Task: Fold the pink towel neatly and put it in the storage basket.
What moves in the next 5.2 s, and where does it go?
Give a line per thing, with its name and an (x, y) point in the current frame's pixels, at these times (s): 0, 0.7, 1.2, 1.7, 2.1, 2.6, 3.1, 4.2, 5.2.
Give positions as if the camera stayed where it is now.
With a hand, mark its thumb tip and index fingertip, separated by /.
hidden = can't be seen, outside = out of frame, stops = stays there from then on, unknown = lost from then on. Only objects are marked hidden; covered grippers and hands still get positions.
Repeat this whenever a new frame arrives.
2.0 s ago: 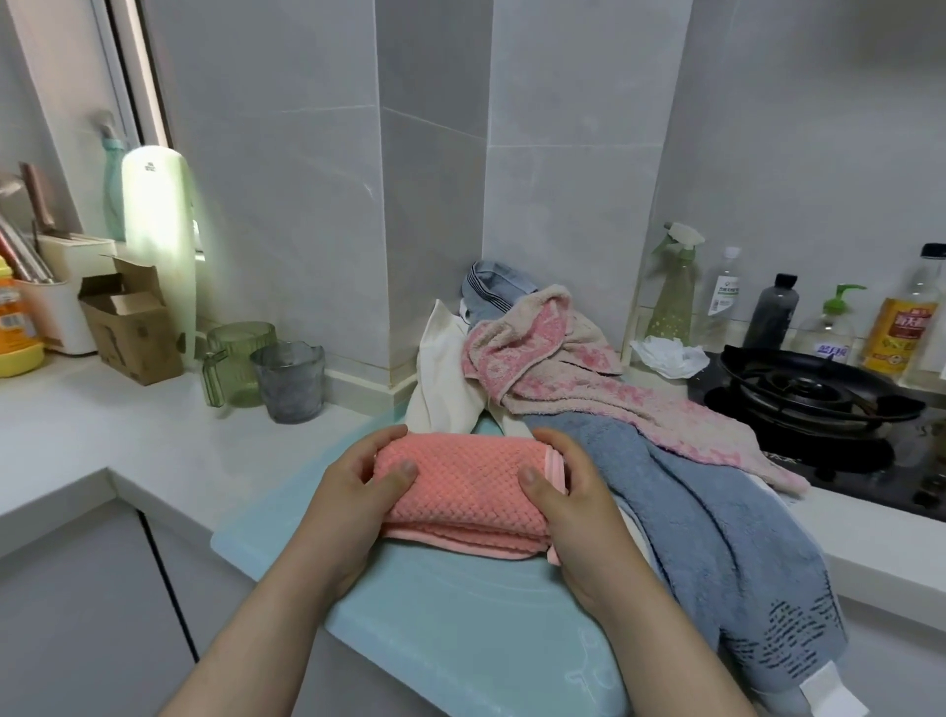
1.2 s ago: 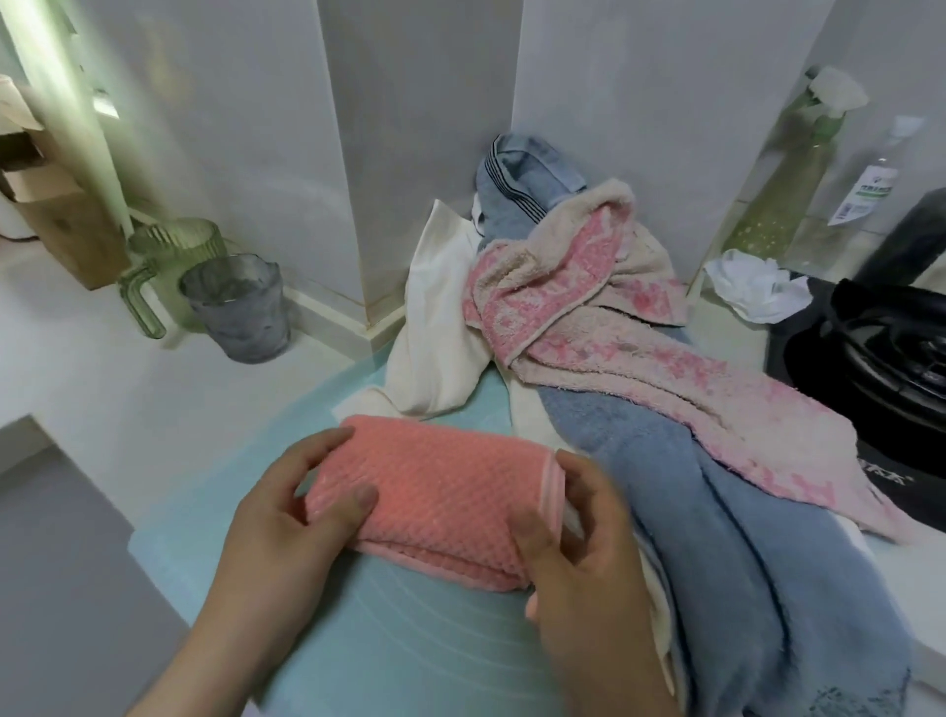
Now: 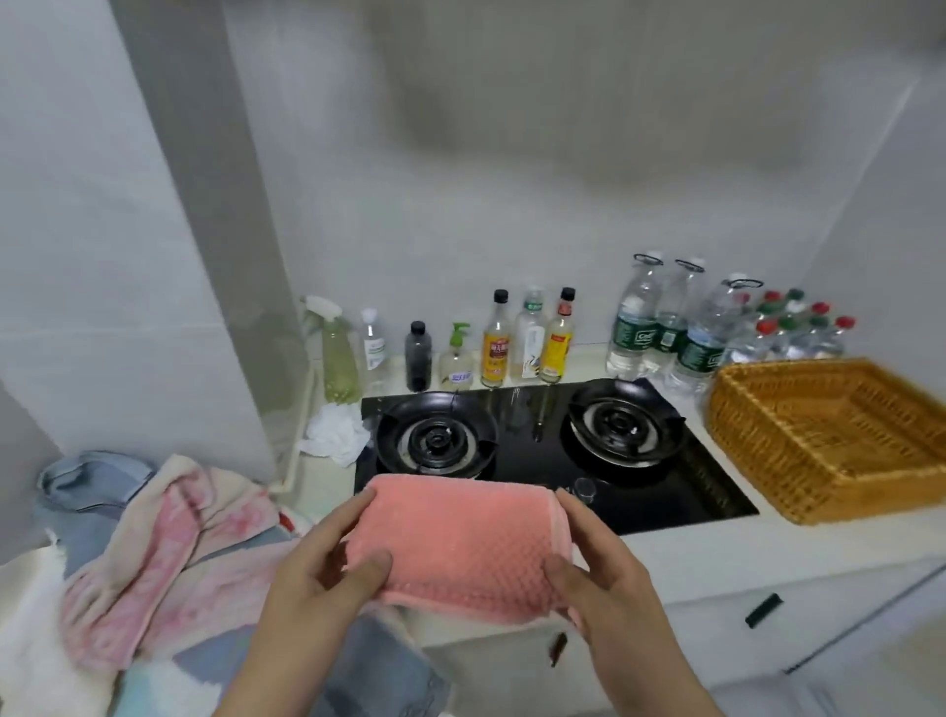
plain coral pink towel: (461, 545) (700, 483) (768, 465) (778, 442) (782, 436) (779, 425) (745, 438) (714, 451) (703, 467)
left hand: (393, 565)/(392, 503) (726, 465)/(713, 417) (805, 433)/(789, 391) (853, 385)/(794, 372) (807, 394)/(805, 365) (830, 392)/(836, 369) (787, 401)/(785, 386) (794, 398)/(753, 384) (771, 423)/(722, 421)
right hand: (535, 557)/(549, 493) (869, 465)/(880, 424) outside/(936, 403) (904, 401)/(907, 371) (910, 384)/(905, 353) (892, 382)/(891, 350) (841, 404)/(831, 372) (792, 427)/(779, 407) (784, 431)/(765, 412)

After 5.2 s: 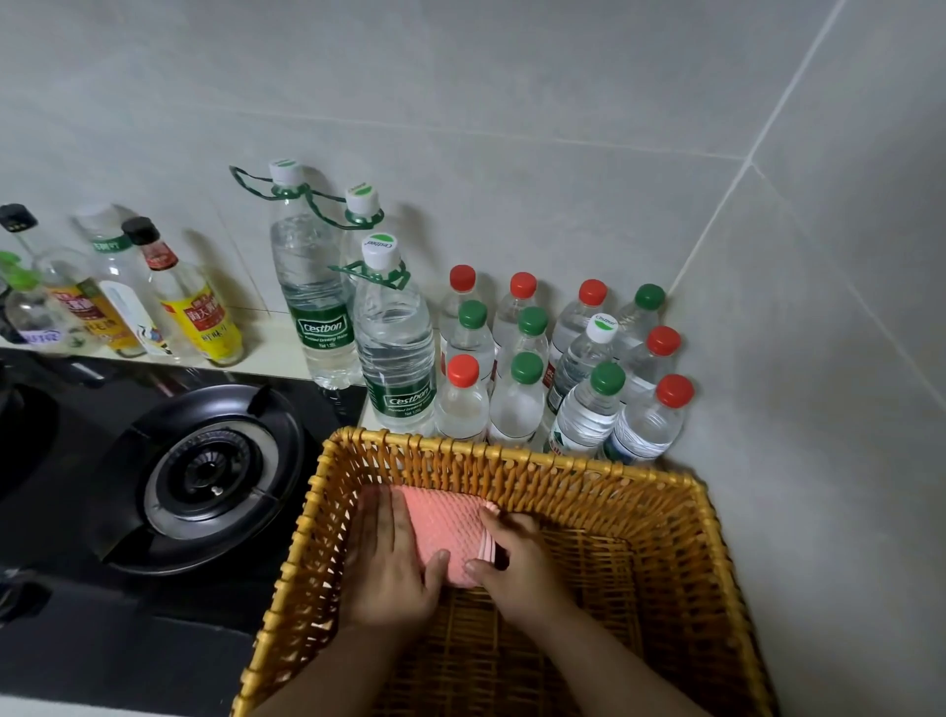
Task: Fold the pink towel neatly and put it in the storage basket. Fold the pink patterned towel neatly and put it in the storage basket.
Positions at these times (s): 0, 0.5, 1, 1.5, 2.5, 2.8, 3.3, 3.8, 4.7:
left hand: (438, 543)/(388, 505) (447, 534)/(384, 475) (292, 524)/(292, 461) outside unknown
right hand: (468, 560)/(485, 506) (469, 563)/(484, 498) (467, 517)/(457, 486) (133, 694)/(66, 663) unknown

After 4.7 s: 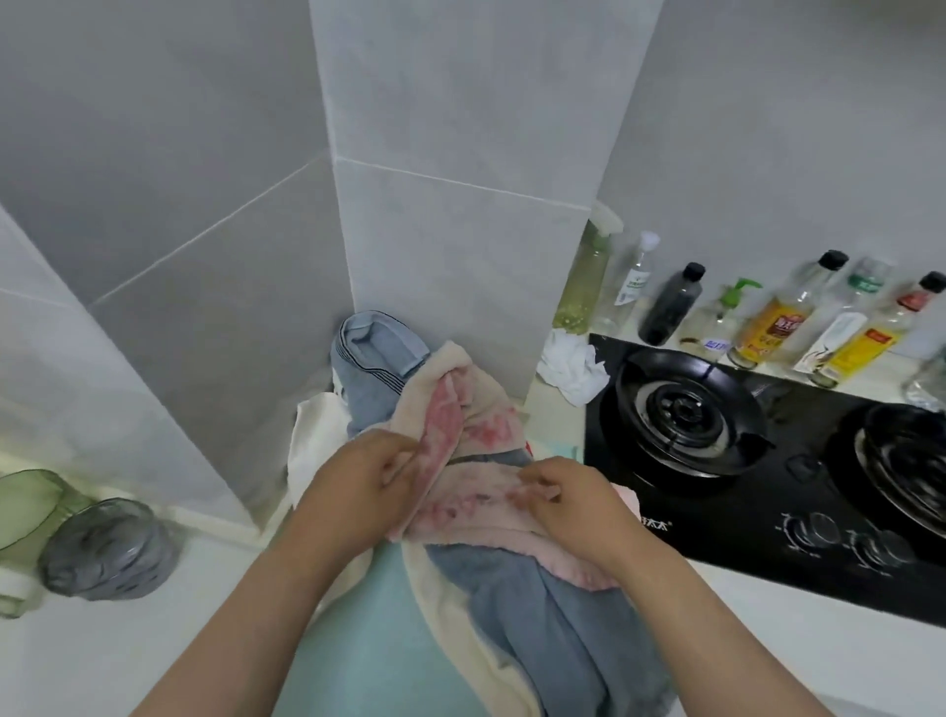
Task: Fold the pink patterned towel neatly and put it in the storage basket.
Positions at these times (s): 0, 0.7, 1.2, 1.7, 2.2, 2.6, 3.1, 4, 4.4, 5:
pink and beige patterned towel: (466, 480) (468, 473) (442, 508) outside outside (325, 690) outside (371, 666) (416, 672) (414, 622)
left hand: (422, 463)/(428, 453) (443, 421)/(428, 442) (368, 465)/(377, 489) outside outside/(242, 713) outside outside (64, 669)/(129, 662) (351, 689)/outside outside
right hand: (525, 495)/(514, 474) (541, 486)/(554, 502) (542, 539)/(557, 531) outside outside outside outside outside/(523, 713) outside/(419, 702) (490, 613)/(493, 617)

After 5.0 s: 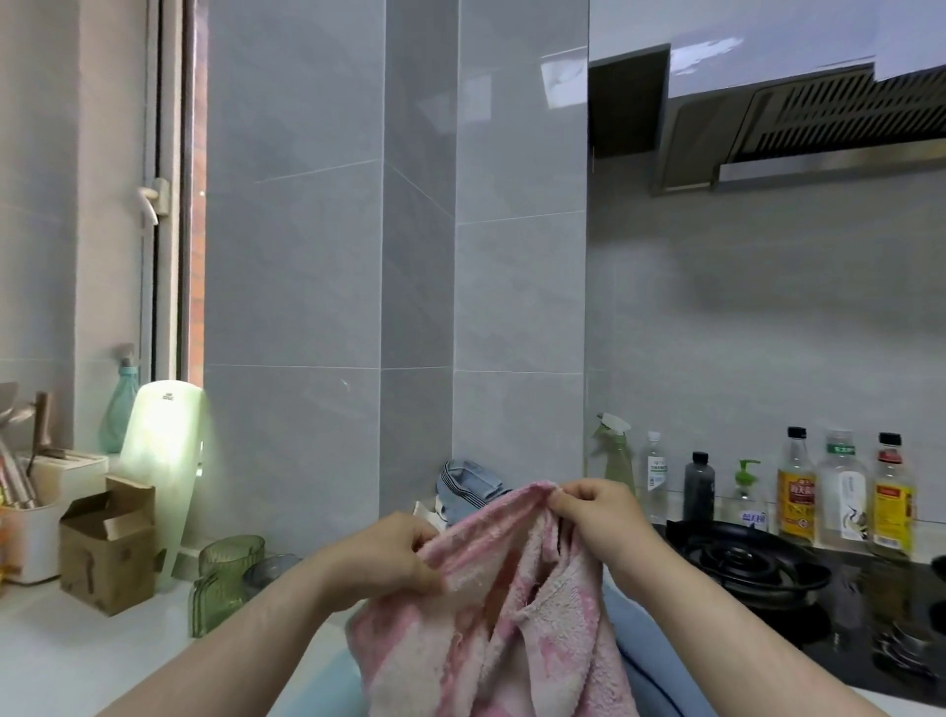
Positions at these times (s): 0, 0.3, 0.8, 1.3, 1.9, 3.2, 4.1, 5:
pink and beige patterned towel: (500, 614) (500, 630) (497, 690) (502, 693) (508, 697) (522, 707) (511, 642) (475, 563)
left hand: (442, 593)/(436, 578) (397, 611)/(401, 593) (437, 613)/(444, 588) (474, 638)/(490, 640) (481, 679)/(503, 675) (466, 684)/(477, 682) (400, 583)/(407, 562) (323, 392)/(340, 380)
right hand: (547, 501)/(550, 515) (586, 533)/(581, 536) (574, 690)/(587, 691) (530, 643)/(527, 656) (502, 658)/(506, 671) (515, 613)/(542, 624) (662, 536)/(626, 549) (654, 462)/(644, 449)

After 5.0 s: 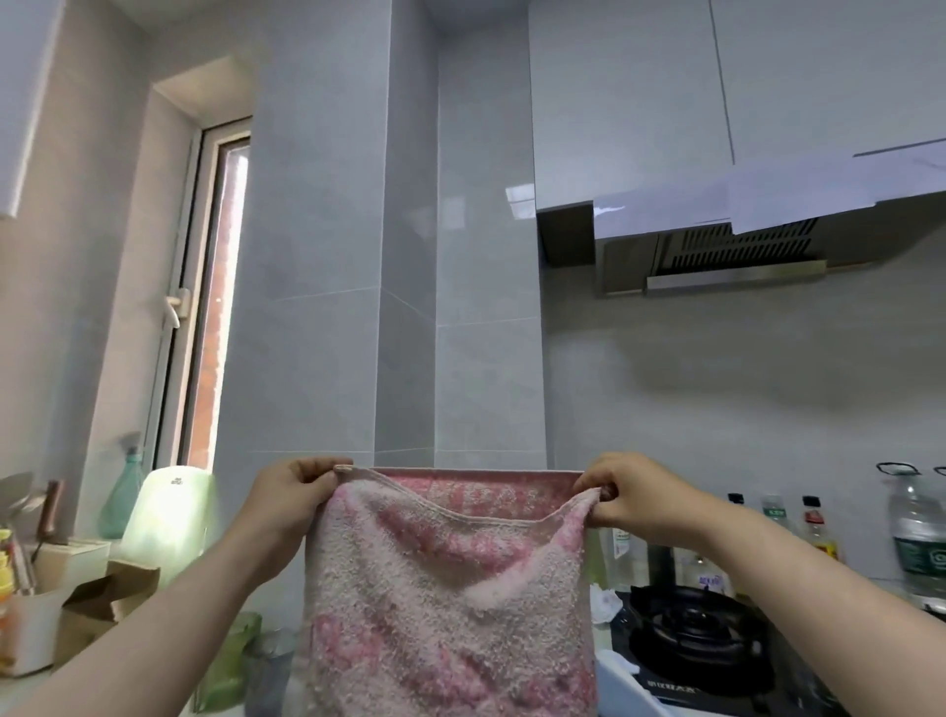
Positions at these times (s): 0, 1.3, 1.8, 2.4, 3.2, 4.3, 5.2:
pink and beige patterned towel: (451, 599) (487, 646) (491, 638) (465, 684) outside outside outside
left hand: (340, 474)/(353, 464) (338, 468)/(343, 466) (363, 498)/(371, 489) (346, 537)/(354, 536) (391, 706)/(406, 662) outside outside
right hand: (573, 517)/(568, 509) (614, 445)/(614, 466) (619, 458)/(618, 478) (575, 529)/(579, 537) (489, 693)/(483, 663) outside outside

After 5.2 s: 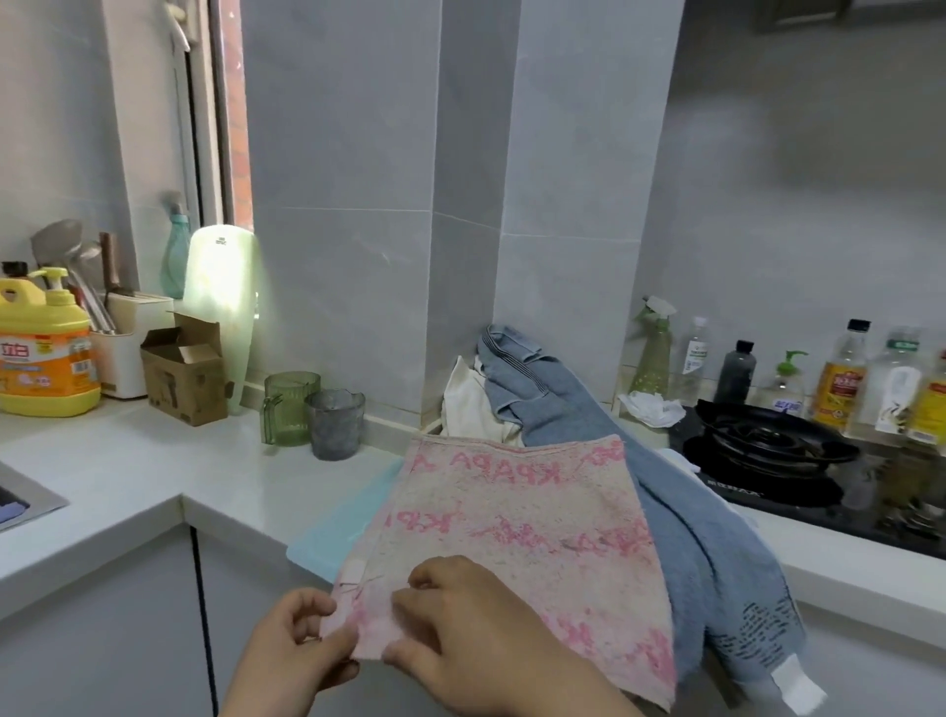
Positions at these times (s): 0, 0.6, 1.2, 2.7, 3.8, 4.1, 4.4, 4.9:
pink and beige patterned towel: (510, 550) (509, 556) (518, 525) (486, 580) (489, 551) (492, 553) (510, 554) (502, 555)
left hand: (356, 640)/(335, 624) (361, 625)/(351, 616) (340, 594)/(359, 552) (353, 496)/(345, 517) (391, 461)/(384, 463) (402, 473)/(379, 453) (442, 519)/(453, 492) (465, 559)/(465, 514)
right hand: (383, 640)/(397, 606) (641, 678)/(668, 672) (684, 602)/(668, 572) (628, 513)/(620, 521) (615, 486)/(622, 493) (620, 513)/(636, 516) (615, 565)/(622, 543) (617, 588)/(600, 529)

